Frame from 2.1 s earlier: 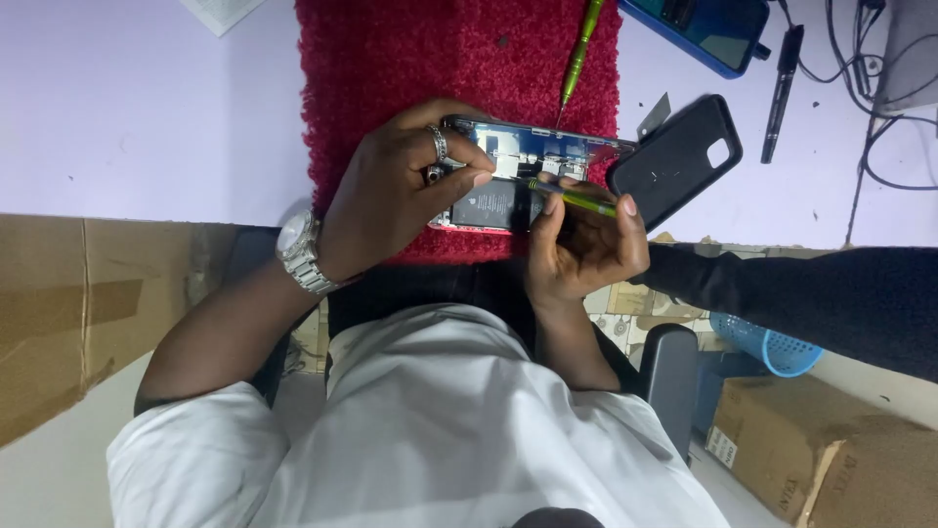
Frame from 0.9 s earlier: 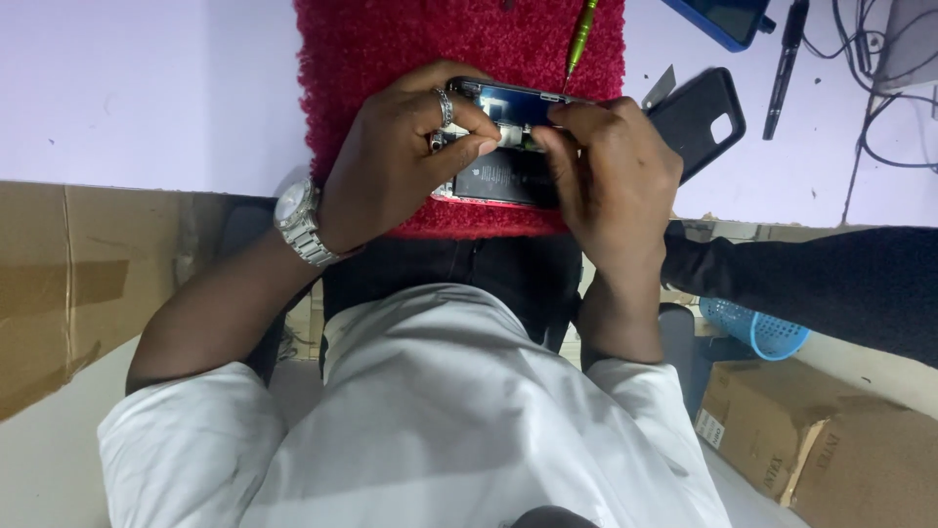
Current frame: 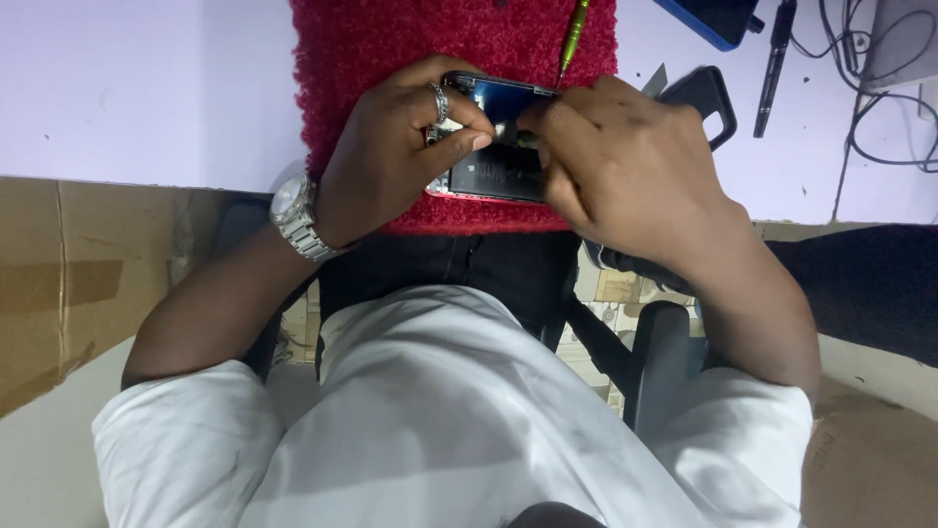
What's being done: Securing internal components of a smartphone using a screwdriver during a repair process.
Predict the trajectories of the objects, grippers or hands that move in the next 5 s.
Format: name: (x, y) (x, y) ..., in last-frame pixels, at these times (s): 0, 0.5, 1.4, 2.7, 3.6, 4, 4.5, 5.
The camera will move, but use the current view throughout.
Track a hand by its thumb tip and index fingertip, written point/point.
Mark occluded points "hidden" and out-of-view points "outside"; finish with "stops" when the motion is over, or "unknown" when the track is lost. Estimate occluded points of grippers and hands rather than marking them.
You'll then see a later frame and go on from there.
green precision screwdriver: (528, 138) (622, 148) (785, 165) (548, 174) (582, 138) (572, 134) (565, 127) (565, 126)
left hand: (487, 135)/(490, 133) (484, 132)/(491, 132) (480, 125)/(491, 132) (471, 126)/(489, 135) (458, 102)/(491, 108) (424, 117)/(499, 106) (426, 108)/(497, 105) (428, 108)/(452, 140)
right hand: (565, 153)/(552, 134) (533, 135)/(561, 130) (880, 152)/(866, 156) (576, 194)/(604, 195) (611, 133)/(658, 157) (601, 136)/(638, 155) (590, 128)/(627, 148) (589, 128)/(624, 147)

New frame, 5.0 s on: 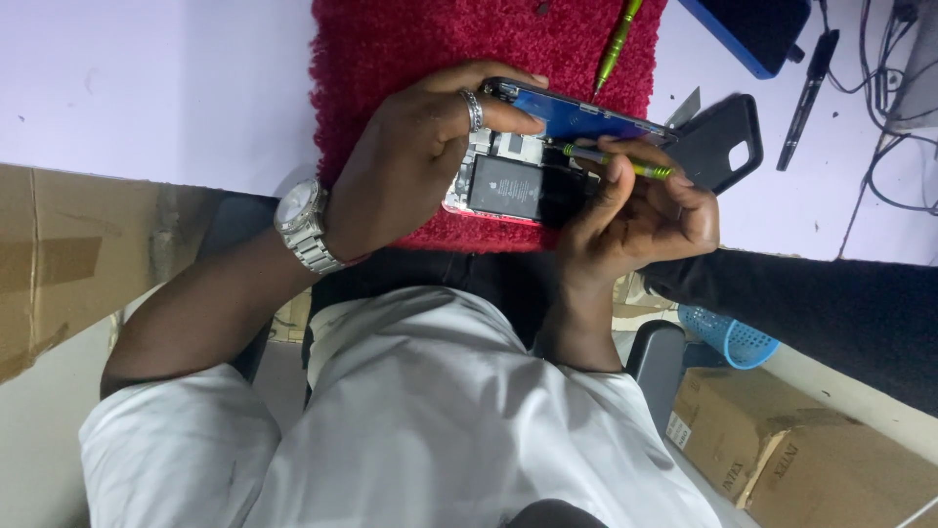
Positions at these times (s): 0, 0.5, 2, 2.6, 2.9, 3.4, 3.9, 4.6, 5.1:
green precision screwdriver: (605, 158) (574, 151) (574, 151) (583, 153) (571, 153) (575, 150) (854, 208) (774, 180) (767, 177)
left hand: (459, 124)/(481, 160) (461, 120)/(445, 157) (457, 122)/(535, 127) (459, 118)/(520, 139) (460, 119)/(539, 122) (456, 121)/(510, 148) (462, 123)/(529, 119) (483, 115)/(526, 124) (492, 118)/(531, 124)
right hand: (632, 162)/(669, 190) (594, 141)/(620, 153) (596, 154)/(620, 162) (620, 155)/(590, 127) (594, 144)/(595, 145) (607, 150)/(600, 145) (871, 241)/(886, 238) (798, 175)/(837, 185) (791, 171)/(829, 181)

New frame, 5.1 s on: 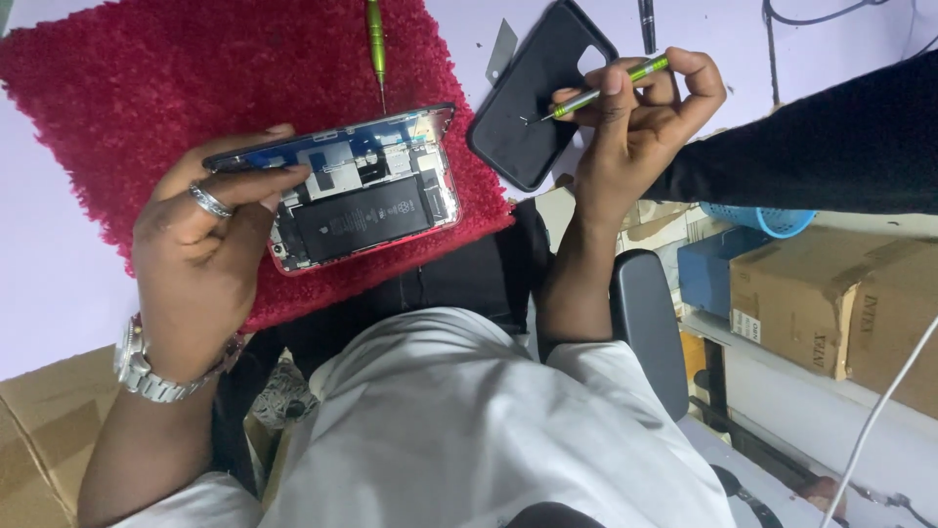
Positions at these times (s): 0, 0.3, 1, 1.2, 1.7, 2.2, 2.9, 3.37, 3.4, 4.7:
green precision screwdriver: (601, 91) (635, 104) (604, 105) (605, 105) (425, 176) (379, 170) (377, 172) (376, 177) (375, 178) (372, 185)
opened red smartphone: (355, 185) (356, 187) (357, 187) (356, 188) (338, 194) (330, 206) (323, 209) stops
left hand: (272, 182)/(302, 173) (283, 188)/(299, 173) (287, 190)/(300, 174) (288, 192)/(298, 172) (285, 199)/(314, 181) (304, 215)/(322, 199) (305, 217)/(317, 212) (303, 216)/(316, 209) (304, 216)/(316, 208) (298, 218)/(325, 205)
right hand: (619, 74)/(665, 65) (659, 82)/(701, 71) (636, 89)/(679, 84) (637, 89)/(682, 81) (444, 163)/(509, 138) (385, 148)/(456, 118) (384, 152)/(455, 122) (389, 160)/(454, 135) (387, 160)/(453, 135) (385, 173)/(451, 147)

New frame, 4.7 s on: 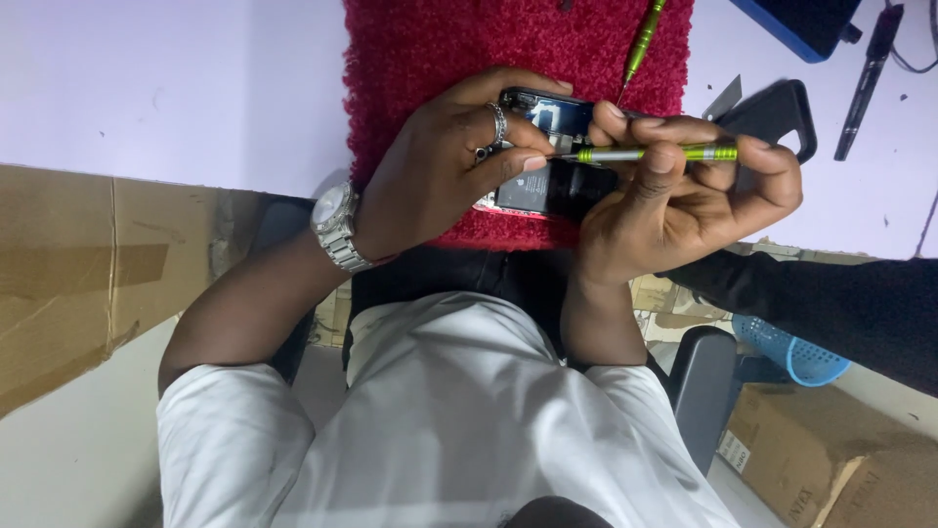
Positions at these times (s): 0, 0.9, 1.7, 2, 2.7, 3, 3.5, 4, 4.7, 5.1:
green precision screwdriver: (642, 154) (638, 155) (637, 156) (638, 155) (637, 157) (635, 156) (636, 155) (635, 155) (627, 177) (607, 162)
left hand: (541, 156)/(555, 156) (542, 160)/(550, 154) (541, 166)/(553, 151) (540, 165)/(551, 155) (541, 161)/(549, 153) (541, 164)/(547, 152) (541, 162)/(549, 150) (541, 169)/(551, 146) (482, 113)/(541, 128) (481, 102)/(546, 115)
right hand: (674, 147)/(739, 151) (671, 149)/(739, 152) (673, 146)/(740, 150) (670, 149)/(736, 153) (670, 150)/(740, 151) (667, 150)/(736, 151) (668, 151)/(734, 152) (667, 151)/(738, 152) (647, 196)/(707, 179) (628, 159)/(687, 179)

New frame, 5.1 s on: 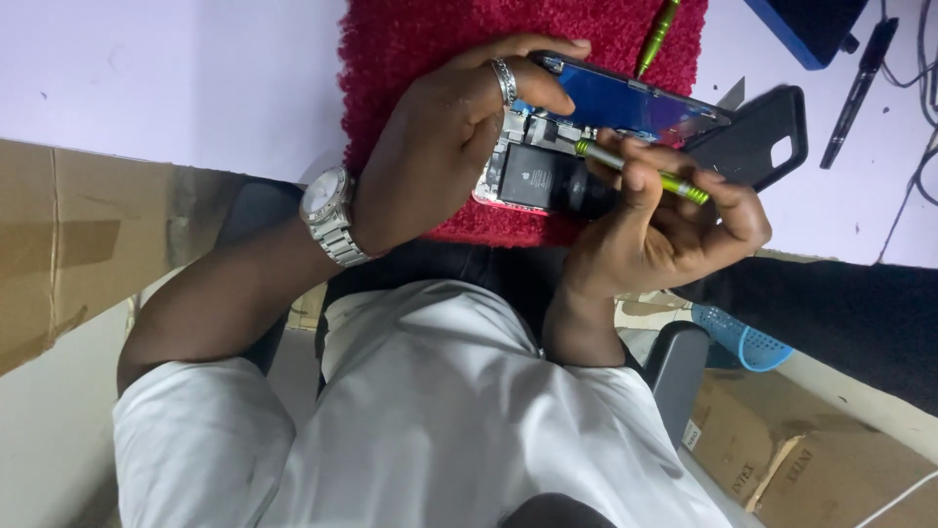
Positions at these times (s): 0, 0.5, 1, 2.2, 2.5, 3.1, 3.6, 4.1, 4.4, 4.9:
green precision screwdriver: (627, 167) (620, 146) (617, 144) (646, 148) (642, 148) (641, 148) (644, 153) (633, 159) (631, 153) (622, 145)
left hand: (498, 93)/(568, 113) (490, 109)/(563, 107) (487, 115)/(561, 107) (535, 141)/(555, 132) (543, 148)/(550, 142) (545, 149)/(548, 143) (540, 149)/(555, 128) (477, 118)/(550, 118) (475, 122)/(555, 118) (489, 118)/(559, 119)
right hand: (651, 166)/(710, 191) (643, 134)/(692, 160) (640, 132)/(691, 156) (684, 141)/(717, 141) (680, 144)/(716, 140) (681, 143)/(713, 141) (684, 147)/(721, 150) (613, 140)/(713, 152) (626, 128)/(715, 157) (608, 126)/(706, 149)

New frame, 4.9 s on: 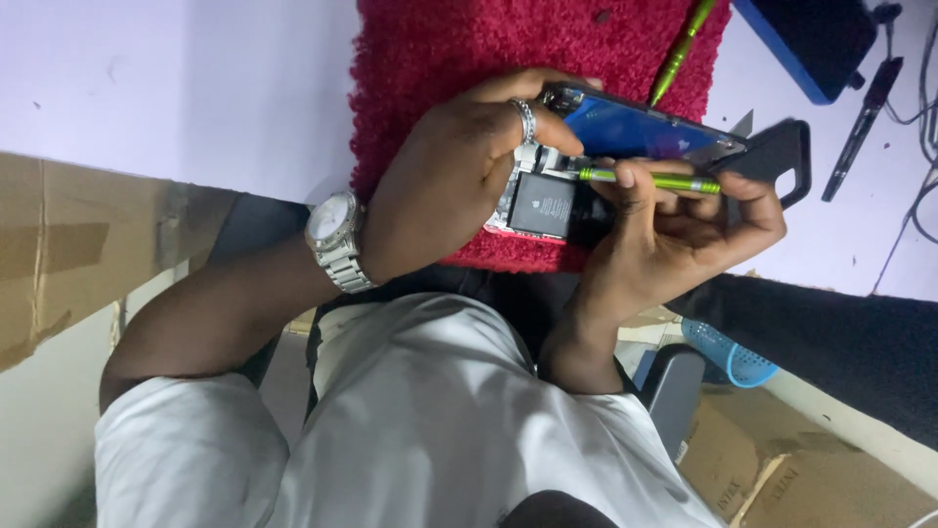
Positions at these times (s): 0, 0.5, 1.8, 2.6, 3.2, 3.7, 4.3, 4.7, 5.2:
green precision screwdriver: (639, 179) (648, 177) (646, 179) (639, 181) (624, 203) (626, 202) (671, 168) (671, 166) (685, 196)
opened red smartphone: (580, 172) (598, 175) (598, 176) (601, 174) (597, 173) (598, 173) (604, 182) stops
left hand: (506, 145)/(577, 149) (505, 141)/(578, 149) (505, 140)/(575, 146) (505, 135)/(554, 159) (500, 138)/(572, 148) (502, 138)/(573, 146) (560, 180)/(573, 165) (567, 178)/(570, 166) (566, 173)/(572, 166)
right hand: (626, 158)/(725, 189) (642, 162)/(737, 183) (646, 160)/(735, 186) (603, 171)/(715, 202) (620, 190)/(705, 209) (625, 190)/(714, 207) (687, 147)/(764, 170) (689, 145)/(768, 172) (703, 179)/(791, 227)

